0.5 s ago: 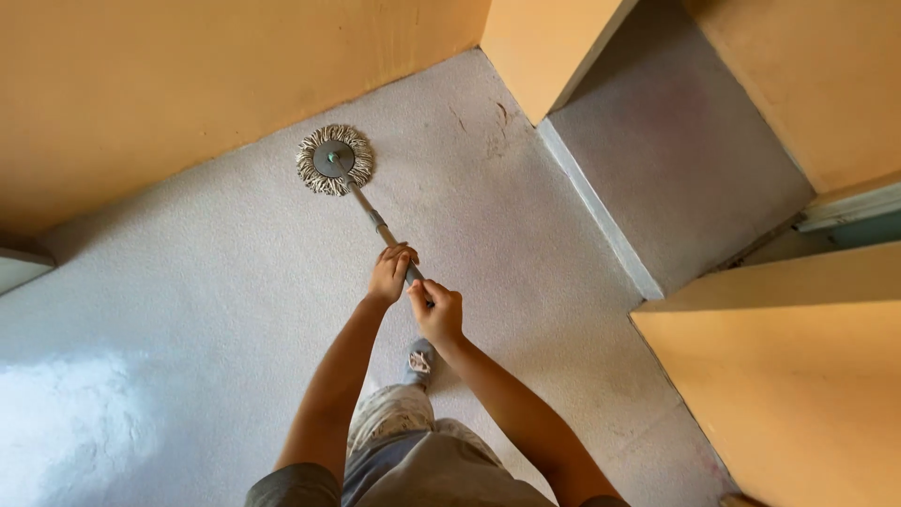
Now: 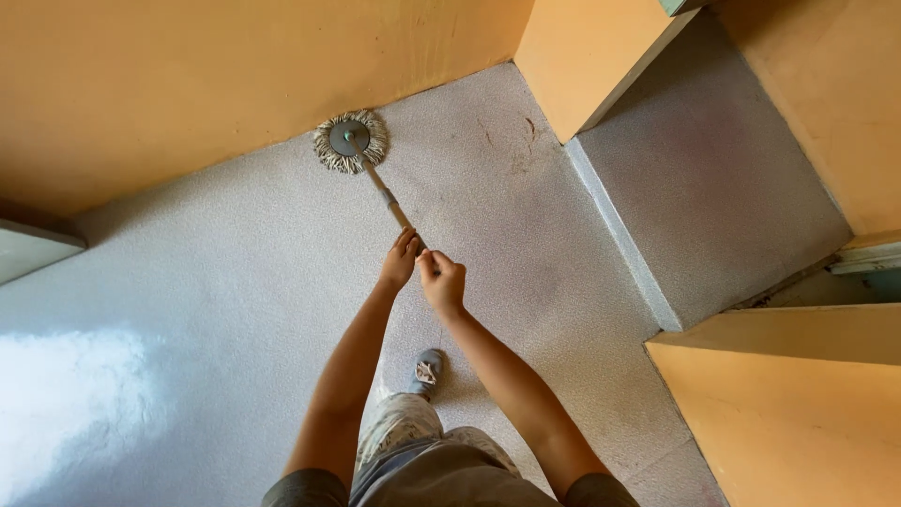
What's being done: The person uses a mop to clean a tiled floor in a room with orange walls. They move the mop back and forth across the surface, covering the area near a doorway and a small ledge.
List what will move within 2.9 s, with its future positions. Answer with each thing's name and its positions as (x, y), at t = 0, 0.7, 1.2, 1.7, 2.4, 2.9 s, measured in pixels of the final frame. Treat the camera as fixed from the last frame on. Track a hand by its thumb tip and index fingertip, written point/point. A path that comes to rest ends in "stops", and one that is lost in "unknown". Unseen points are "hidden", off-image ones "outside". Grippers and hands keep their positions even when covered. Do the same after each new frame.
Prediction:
spin mop with round string head: (387, 196) (543, 383) (550, 347) (506, 193) (553, 200) (712, 328)
left hand: (419, 238)/(418, 229) (591, 431)/(588, 429) (571, 394)/(571, 397) (522, 242)/(527, 245) (573, 248)/(568, 238) (749, 381)/(732, 393)
right hand: (425, 253)/(420, 265) outside (622, 464)/(606, 467) (547, 266)/(542, 277) (618, 260)/(612, 273) (841, 441)/(820, 445)

